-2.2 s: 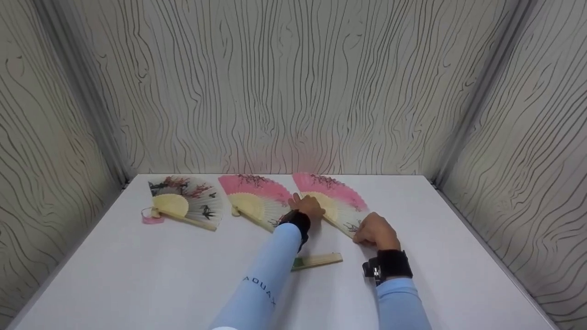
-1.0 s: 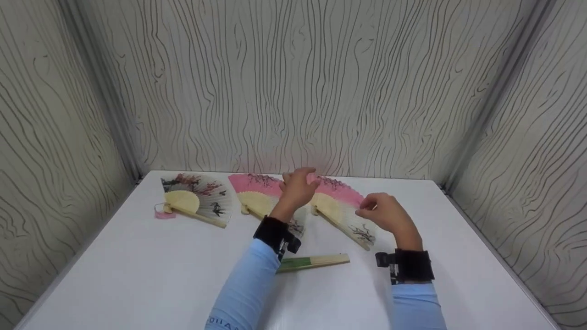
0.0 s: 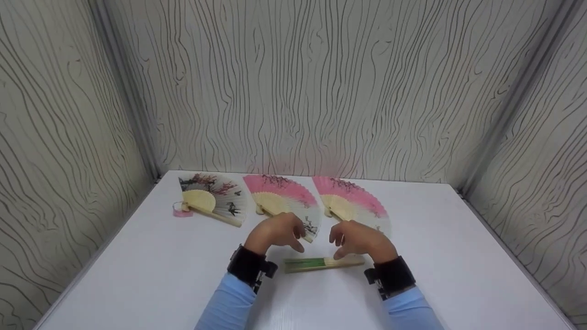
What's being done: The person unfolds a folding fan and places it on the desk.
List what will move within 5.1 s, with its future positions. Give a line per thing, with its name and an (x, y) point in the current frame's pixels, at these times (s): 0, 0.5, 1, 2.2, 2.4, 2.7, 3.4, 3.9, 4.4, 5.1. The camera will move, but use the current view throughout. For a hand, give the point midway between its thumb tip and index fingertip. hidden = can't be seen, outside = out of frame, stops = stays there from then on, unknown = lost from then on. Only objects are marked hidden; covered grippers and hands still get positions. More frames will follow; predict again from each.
green folding fan: (325, 263) (324, 262) (321, 260) (314, 226) (320, 208) (317, 180) (318, 186) (321, 184) stops
left hand: (311, 254) (308, 268) (305, 269) (305, 236) (306, 201) (323, 191) (324, 199) (325, 204) (323, 203) (320, 203)
right hand: (340, 260) (343, 271) (338, 270) (325, 236) (327, 222) (319, 196) (324, 202) (328, 198) stops

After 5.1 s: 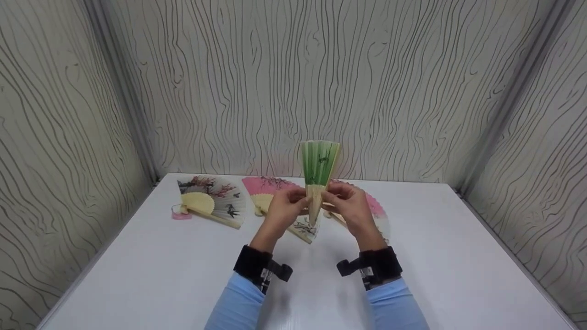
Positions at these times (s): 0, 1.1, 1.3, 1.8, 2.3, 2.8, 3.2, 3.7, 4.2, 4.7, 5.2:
green folding fan: (317, 182) (315, 176) (315, 176) (314, 177) (322, 177) (316, 175) (315, 168) (315, 166) (307, 163) (365, 165) (413, 192)
left hand: (319, 204) (313, 204) (312, 204) (312, 204) (316, 203) (309, 202) (305, 195) (306, 193) (299, 190) (350, 180) (397, 205)
right hand: (328, 199) (334, 198) (335, 198) (337, 199) (328, 197) (338, 198) (348, 196) (348, 195) (356, 192) (417, 221) (464, 247)

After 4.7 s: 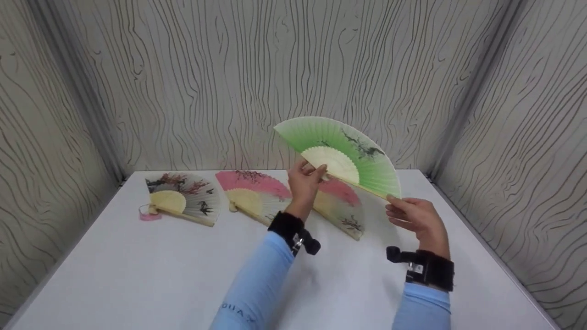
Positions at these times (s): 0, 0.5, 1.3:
green folding fan: (340, 154) (389, 179) (399, 201)
left hand: (326, 170) (374, 193) (401, 216)
right hand: (393, 208) (439, 232) (447, 244)

